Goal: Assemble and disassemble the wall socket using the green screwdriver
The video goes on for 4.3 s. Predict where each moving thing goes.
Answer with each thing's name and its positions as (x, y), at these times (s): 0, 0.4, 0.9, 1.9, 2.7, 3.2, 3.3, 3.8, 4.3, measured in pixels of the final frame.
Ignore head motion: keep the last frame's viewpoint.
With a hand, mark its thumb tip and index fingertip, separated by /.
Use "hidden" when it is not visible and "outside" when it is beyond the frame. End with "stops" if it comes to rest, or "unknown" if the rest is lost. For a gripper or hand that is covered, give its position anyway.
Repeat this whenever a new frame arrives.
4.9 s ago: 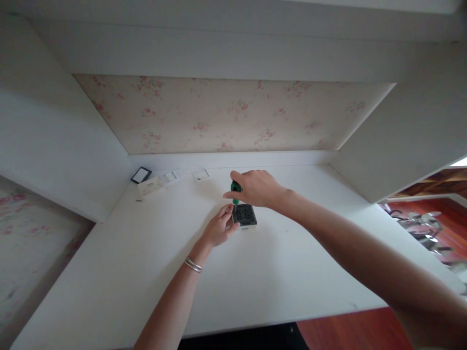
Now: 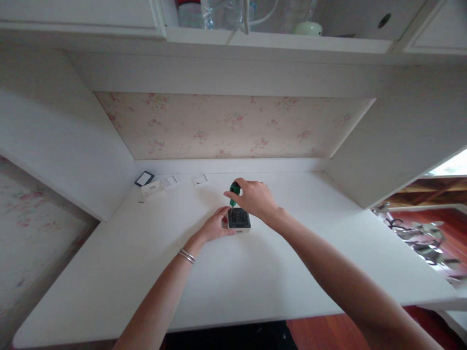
green screwdriver: (234, 194) (234, 193) (233, 189) (284, 227) (273, 236) (264, 242) (263, 242) (262, 243) (259, 244)
small metal screw: (197, 183) (197, 183) hidden hidden hidden (227, 225) (226, 224) (224, 226) (222, 227)
left hand: (236, 233)/(234, 209) (211, 206)/(213, 201) (197, 181)/(201, 181) (198, 182)/(199, 184) (214, 203)/(215, 202) (227, 226)/(227, 224) (227, 227)/(226, 225) stops
right hand: (226, 193)/(237, 188) (227, 189)/(234, 187) (231, 186)/(231, 177) (310, 226)/(306, 225) (297, 235)/(293, 233) (283, 240)/(281, 242) (282, 241)/(281, 242) (281, 241)/(279, 242) (282, 246)/(281, 246)

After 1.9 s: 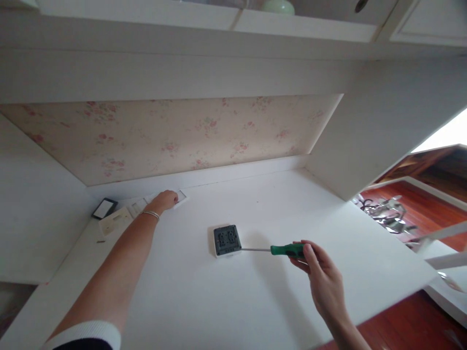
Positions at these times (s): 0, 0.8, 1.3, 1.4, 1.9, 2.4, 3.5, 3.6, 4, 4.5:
green screwdriver: (278, 250) (267, 262) (258, 274) (256, 275) (255, 277) (253, 281) (250, 281) (248, 282) (258, 271) (262, 263)
small metal screw: hidden hidden (211, 265) (209, 265) (206, 269) (204, 272) (199, 268) (198, 266) (199, 259) (200, 252)
left hand: (175, 202)/(176, 204) (192, 235)/(194, 232) (211, 266)/(211, 262) (211, 268)/(210, 264) (209, 270)/(209, 267) (206, 271)/(209, 269) (203, 269)/(204, 265) (203, 268)/(204, 264) (220, 265)/(224, 262) (218, 259)/(218, 254)
right hand: (306, 247)/(300, 243) (293, 258)/(288, 254) (279, 269)/(277, 269) (278, 271)/(277, 270) (278, 272)/(275, 272) (279, 281)/(279, 279) (276, 284)/(275, 279) (274, 288)/(273, 280) (281, 278)/(281, 270) (283, 268)/(284, 264)

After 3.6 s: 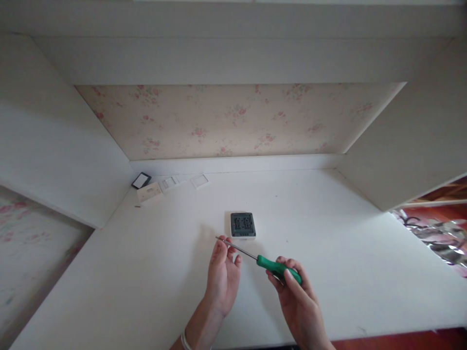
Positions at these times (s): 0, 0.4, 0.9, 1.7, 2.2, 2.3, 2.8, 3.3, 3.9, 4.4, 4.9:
green screwdriver: (263, 262) (273, 255) (277, 250) (277, 252) (273, 254) (272, 253) (276, 255) (281, 256) (281, 259) (280, 263) (284, 263)
small metal screw: (218, 238) (219, 233) (219, 228) (198, 228) (210, 220) (210, 220) (219, 224) (233, 239) (234, 242) (235, 244) (239, 245)
left hand: (222, 240)/(223, 238) (238, 241)/(241, 240) (235, 237)/(235, 234) (196, 227)/(201, 228) (201, 231)/(207, 223) (206, 226)/(210, 220) (217, 225)/(220, 226) (231, 239)/(234, 239) (233, 243)/(237, 245) (233, 246)/(238, 248) (238, 246)/(241, 247)
right hand: (289, 272)/(288, 266) (296, 265)/(297, 260) (299, 258)/(300, 256) (299, 259)/(301, 257) (294, 259)/(295, 256) (294, 260)/(295, 257) (299, 263)/(301, 260) (302, 265)/(305, 259) (299, 271)/(304, 263) (297, 282)/(299, 276) (303, 279)/(305, 274)

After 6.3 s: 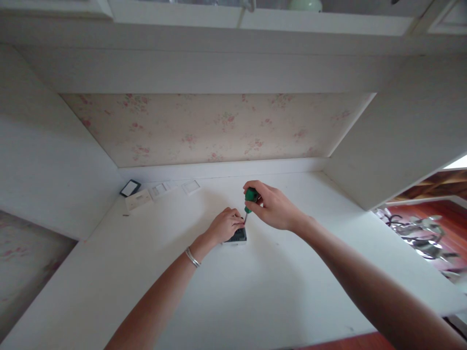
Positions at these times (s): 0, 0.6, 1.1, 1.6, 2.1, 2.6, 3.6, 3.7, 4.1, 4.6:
green screwdriver: (250, 201) (246, 202) (243, 201) (244, 203) (243, 204) (243, 206) (243, 208) (242, 210) stops
left hand: (245, 225)/(246, 227) (244, 227)/(245, 229) (243, 226)/(244, 228) (243, 227)/(244, 229) (237, 223)/(241, 221) (238, 249)/(235, 219) (237, 247)/(233, 219) stops
right hand: (251, 202)/(244, 190) (249, 206)/(239, 194) (247, 204)/(236, 193) (247, 206)/(237, 195) (248, 205)/(237, 195) (246, 206)/(236, 199) (240, 207)/(244, 201) (237, 210)/(242, 202) (234, 211)/(232, 203) (236, 210)/(234, 202)

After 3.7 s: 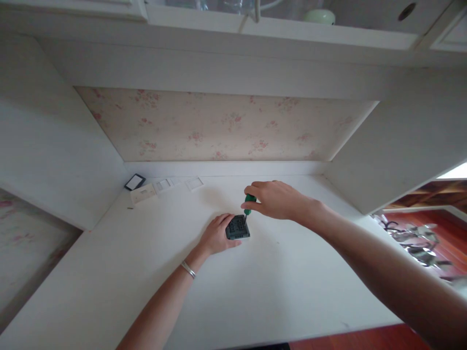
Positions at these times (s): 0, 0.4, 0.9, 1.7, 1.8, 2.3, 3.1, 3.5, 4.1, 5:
right hand: (245, 205)/(248, 199) (242, 206)/(240, 199) (244, 205)/(241, 198) (245, 204)/(247, 195) (247, 206)/(239, 192) (247, 206)/(243, 198) (245, 204)/(244, 194) (244, 202)/(241, 189) (245, 208)/(252, 197) (245, 209)/(236, 199)

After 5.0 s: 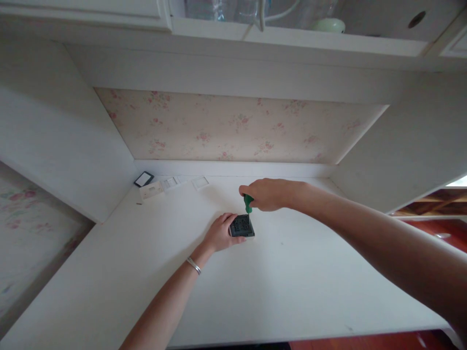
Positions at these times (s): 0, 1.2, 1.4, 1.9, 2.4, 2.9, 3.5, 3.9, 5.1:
green screwdriver: (248, 203) (251, 203) (254, 202) (256, 204) (252, 205) (254, 206) (254, 206) (259, 201) (258, 205)
right hand: (251, 207)/(243, 198) (252, 206)/(246, 195) (252, 206)/(254, 192) (254, 205)/(258, 194) (251, 209)/(249, 196) (256, 206)/(251, 198) (257, 206)/(249, 196) (264, 198)/(261, 190) (257, 206)/(255, 195)

